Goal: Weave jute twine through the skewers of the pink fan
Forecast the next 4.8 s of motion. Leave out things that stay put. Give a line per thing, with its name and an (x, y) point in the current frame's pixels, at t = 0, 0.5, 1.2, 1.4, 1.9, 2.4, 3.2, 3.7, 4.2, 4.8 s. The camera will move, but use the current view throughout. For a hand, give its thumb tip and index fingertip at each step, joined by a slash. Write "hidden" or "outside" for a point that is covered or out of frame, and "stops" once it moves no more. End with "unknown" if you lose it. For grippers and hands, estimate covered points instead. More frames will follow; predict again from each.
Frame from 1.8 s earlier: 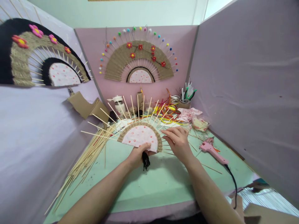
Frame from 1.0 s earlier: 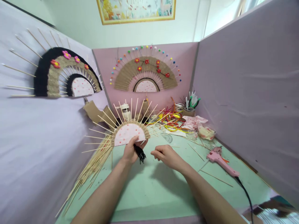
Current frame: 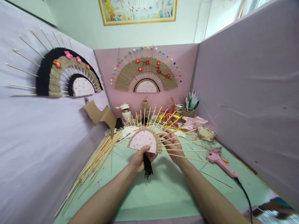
pink fan with skewers and black tassel: (144, 139) (142, 138) (144, 140) (150, 134) (150, 132) (149, 140) (153, 163) (149, 163) (148, 168) (145, 175)
left hand: (150, 146)/(150, 141) (150, 144)/(151, 142) (149, 145)/(148, 139) (145, 139)/(145, 135) (143, 138)/(145, 135) (144, 146)/(145, 144) (145, 170)/(146, 166) (141, 170)/(143, 165) (141, 175)/(141, 170) (138, 183)/(137, 177)
right hand: (162, 140)/(164, 129) (154, 147)/(154, 138) (156, 143)/(154, 144) (161, 139)/(158, 138) (156, 144)/(154, 138) (153, 164)/(151, 167) (163, 206)/(163, 212) (212, 195)/(200, 185) (206, 163)/(200, 159) (180, 147)/(174, 148)

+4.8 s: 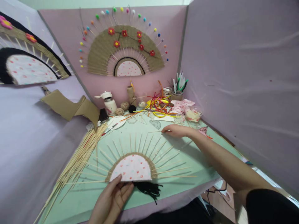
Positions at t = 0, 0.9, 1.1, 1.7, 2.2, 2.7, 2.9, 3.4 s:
pink fan with skewers and black tassel: (131, 167) (142, 154) stops
left hand: (124, 176)/(125, 170) (136, 187)/(142, 179) (148, 182)/(151, 165) (149, 163)/(152, 151) (150, 165)/(150, 152) (141, 149)/(145, 148) (141, 150)/(144, 149) (142, 151)/(144, 153)
right hand: (167, 133)/(161, 134) (160, 124)/(160, 124) unknown

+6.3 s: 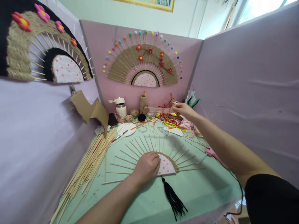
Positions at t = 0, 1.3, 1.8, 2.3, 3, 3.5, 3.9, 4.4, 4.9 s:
clear plastic ruler: (161, 111) (149, 172) (155, 174) (160, 163) (162, 160) (155, 169) (145, 160) (143, 162) (147, 161)
red and white marker pen: (120, 136) (120, 136) (127, 127) (187, 139) (188, 144) (191, 146) (203, 160) (182, 181) (173, 176)
right hand: (172, 108)/(172, 110) (130, 130)/(128, 129) (133, 127)/(132, 126) (173, 133)/(170, 135) (173, 140)/(171, 140) (177, 141)/(176, 138) (190, 153)/(191, 153) (172, 172)/(170, 165) (168, 167)/(164, 165)

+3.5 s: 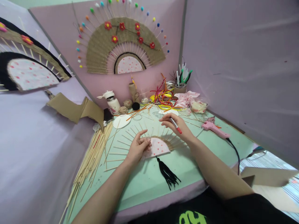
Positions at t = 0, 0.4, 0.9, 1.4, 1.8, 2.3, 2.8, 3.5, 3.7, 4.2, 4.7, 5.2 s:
clear plastic ruler: (146, 152) (137, 146) (136, 148) (140, 147) (141, 146) (173, 136) (173, 138) (174, 137) (174, 136) (176, 138) (177, 143) (177, 130)
red and white marker pen: (176, 125) (191, 136) (172, 159) (164, 155) (169, 152) (197, 167) (194, 167) (193, 167) (193, 167) (204, 157) (195, 145) (192, 142)
left hand: (150, 139)/(147, 131) (138, 133)/(134, 125) (138, 133)/(134, 126) (141, 135)/(138, 129) (147, 133)/(145, 126) (170, 135)/(173, 132) (166, 137)/(171, 134) (169, 136)/(172, 135) (169, 135)/(172, 133) (168, 136)/(172, 136) (170, 138)/(176, 138) (175, 135)/(175, 134)
right hand: (164, 123)/(163, 121) (179, 132)/(181, 131) (163, 152)/(162, 146) (160, 148)/(156, 147) (163, 146)/(162, 144) (185, 159)/(181, 158) (183, 157)/(180, 159) (182, 158)/(180, 159) (182, 158)/(180, 159) (189, 146)/(186, 146) (181, 142)/(183, 141) (180, 138)/(183, 137)

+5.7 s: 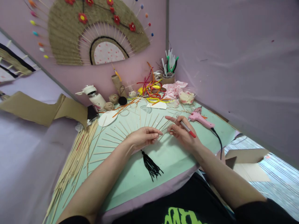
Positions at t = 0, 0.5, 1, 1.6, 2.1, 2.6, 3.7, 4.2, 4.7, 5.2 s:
clear plastic ruler: (164, 132) (162, 129) (160, 127) (160, 127) (160, 123) (164, 128) (166, 130) stops
red and white marker pen: (186, 128) (182, 128) (166, 163) (164, 162) (163, 163) (166, 162) (165, 162) (165, 162) (165, 162) (168, 163)
left hand: (159, 135)/(162, 134) (158, 131)/(158, 132) (154, 128)/(154, 130) (156, 129)/(156, 131) (155, 126)/(155, 128) (156, 130)/(157, 131) (157, 131)/(158, 131) stops
right hand: (173, 125)/(178, 123) (170, 122)/(176, 122) (159, 158)/(158, 156) (158, 155)/(157, 152) (158, 156)/(157, 151) (160, 152)/(159, 151) stops

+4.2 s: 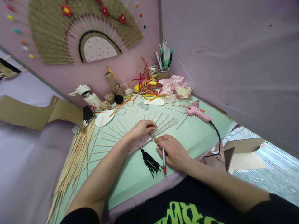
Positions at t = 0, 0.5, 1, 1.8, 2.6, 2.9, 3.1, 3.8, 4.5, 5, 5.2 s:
red and white marker pen: (164, 159) (164, 158) (167, 159) (181, 137) (179, 137) (178, 137) (178, 137) (175, 137) stops
right hand: (159, 149)/(158, 149) (159, 149)/(157, 149) (161, 150)/(158, 150) (170, 134)/(170, 133) (170, 135)/(167, 135) (170, 136)/(167, 135) (169, 136)/(166, 135) (168, 135)/(163, 135) stops

